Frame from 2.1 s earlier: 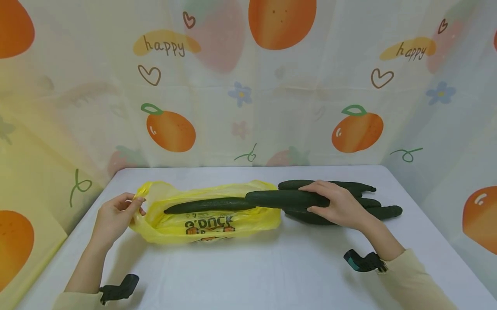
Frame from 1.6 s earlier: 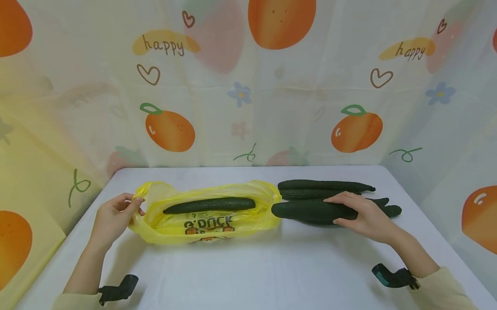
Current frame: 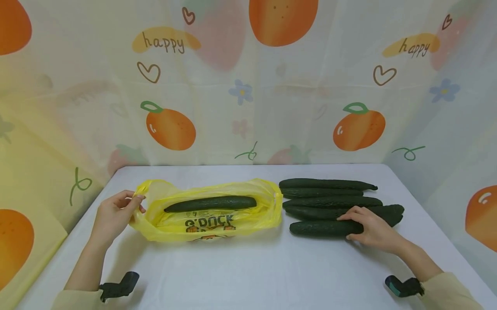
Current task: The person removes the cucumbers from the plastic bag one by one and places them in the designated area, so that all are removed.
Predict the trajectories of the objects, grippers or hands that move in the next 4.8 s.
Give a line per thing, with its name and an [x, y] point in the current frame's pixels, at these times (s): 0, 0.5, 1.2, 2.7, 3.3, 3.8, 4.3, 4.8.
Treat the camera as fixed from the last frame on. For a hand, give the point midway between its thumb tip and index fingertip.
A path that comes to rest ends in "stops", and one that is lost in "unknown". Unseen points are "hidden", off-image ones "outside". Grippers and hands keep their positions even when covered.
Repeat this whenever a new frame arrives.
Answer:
right hand: [337, 229] [336, 229] [336, 223] [270, 197] [230, 200] [209, 198] stops

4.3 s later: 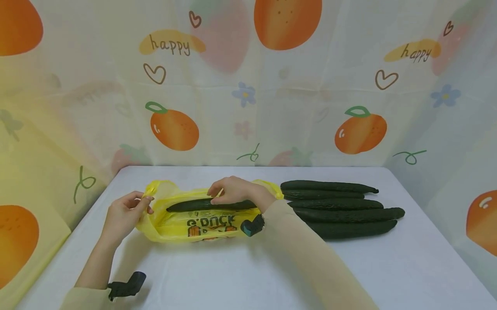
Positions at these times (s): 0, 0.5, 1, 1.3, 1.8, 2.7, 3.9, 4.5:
dark green cucumber: [212, 204] [212, 204] [213, 203] [213, 203] [212, 203] [201, 196] [196, 188] [233, 184]
right hand: [206, 199] [209, 198] [209, 201] [210, 201] [210, 202] [209, 196] [204, 188] [239, 185]

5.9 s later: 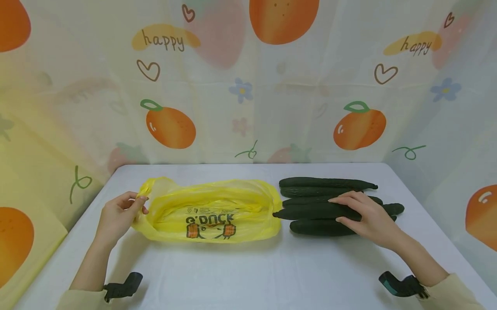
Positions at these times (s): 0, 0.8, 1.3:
dark green cucumber: [328, 209] [345, 239] [346, 242]
right hand: [329, 211] [347, 238] [345, 241]

